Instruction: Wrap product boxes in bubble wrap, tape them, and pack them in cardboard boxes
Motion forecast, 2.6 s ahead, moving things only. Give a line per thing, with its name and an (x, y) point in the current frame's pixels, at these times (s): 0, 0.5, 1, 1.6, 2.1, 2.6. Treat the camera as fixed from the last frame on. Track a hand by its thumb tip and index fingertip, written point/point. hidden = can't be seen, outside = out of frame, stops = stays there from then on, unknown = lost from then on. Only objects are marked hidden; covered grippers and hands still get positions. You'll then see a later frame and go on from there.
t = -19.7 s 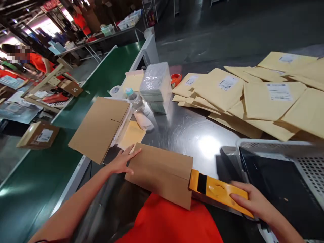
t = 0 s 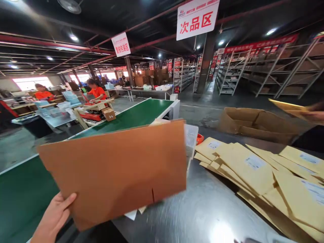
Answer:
large brown cardboard carton: (119, 172) outside outside outside outside outside
left hand: (83, 192)/(79, 186) (130, 191)/(128, 186) (125, 195)/(120, 185) outside/(155, 205) (162, 224)/(155, 184) outside/(171, 224)

